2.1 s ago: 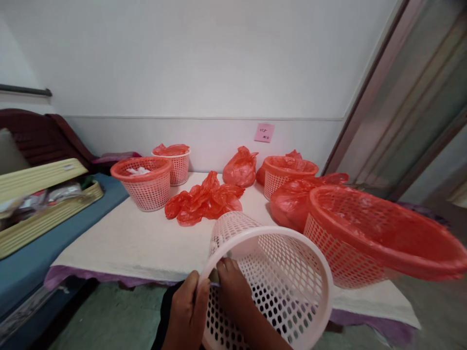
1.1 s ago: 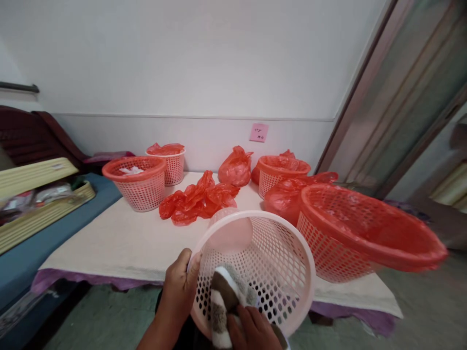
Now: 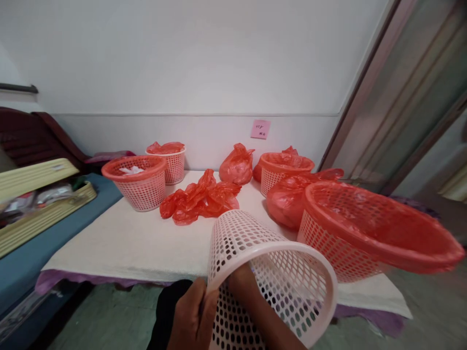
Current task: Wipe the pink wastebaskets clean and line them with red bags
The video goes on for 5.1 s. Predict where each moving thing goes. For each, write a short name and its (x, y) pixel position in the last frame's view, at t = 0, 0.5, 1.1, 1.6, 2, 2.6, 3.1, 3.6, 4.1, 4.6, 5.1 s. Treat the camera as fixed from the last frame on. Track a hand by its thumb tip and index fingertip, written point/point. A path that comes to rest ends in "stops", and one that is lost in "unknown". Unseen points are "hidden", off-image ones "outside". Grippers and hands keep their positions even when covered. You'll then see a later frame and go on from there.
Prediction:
pale pink perforated wastebasket: (266, 282) (264, 278) (258, 275) (234, 259) (237, 271) (238, 271) (234, 265) (234, 257) (237, 268) (249, 273) (241, 272)
brown and white striped cloth: hidden (222, 297) (237, 301) (204, 282) (231, 268) (222, 287) (214, 303) (206, 292) (201, 294) hidden hidden
left hand: (210, 293)/(209, 309) (202, 271)/(199, 288) (203, 259)/(196, 277) (189, 274)/(189, 288) (195, 274)/(189, 292) (196, 277)/(192, 293) (187, 255)/(179, 274) (186, 259)/(180, 276) (181, 271)/(180, 289) (207, 283)/(204, 300) (195, 275)/(190, 292)
right hand: (234, 273)/(226, 258) (234, 322)/(226, 319) (246, 326)/(236, 317) (201, 322)/(192, 288) (239, 283)/(231, 280) unknown

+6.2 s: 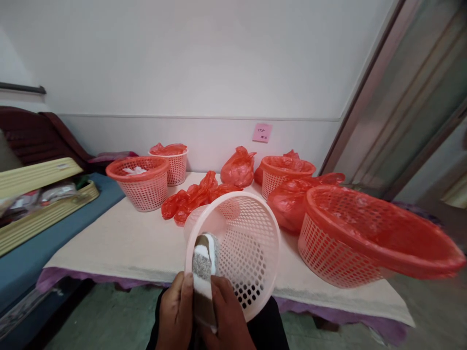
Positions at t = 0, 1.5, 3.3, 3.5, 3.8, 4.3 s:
pale pink perforated wastebasket: (232, 251) (239, 273) (251, 277) (247, 276) stops
brown and white striped cloth: (205, 275) hidden hidden hidden (238, 289) (261, 262)
left hand: (192, 278)/(196, 288) (192, 261)/(183, 283) (203, 272)/(197, 291) (196, 264)/(191, 283) (191, 258)/(186, 277) (198, 260)/(191, 279)

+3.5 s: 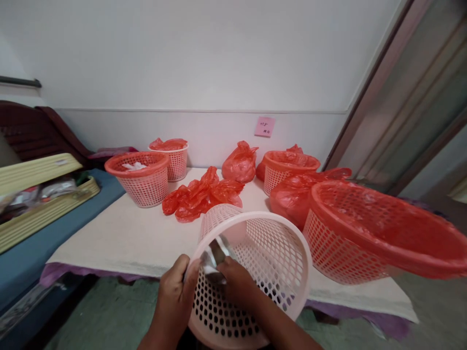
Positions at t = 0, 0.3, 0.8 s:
brown and white striped cloth: hidden (240, 285) (263, 259)

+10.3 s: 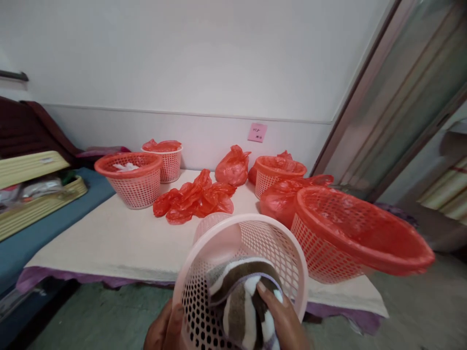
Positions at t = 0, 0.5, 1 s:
brown and white striped cloth: (246, 299) (242, 313) (233, 296)
right hand: (263, 284)/(257, 284) (265, 283)/(249, 288) (247, 271)/(241, 264)

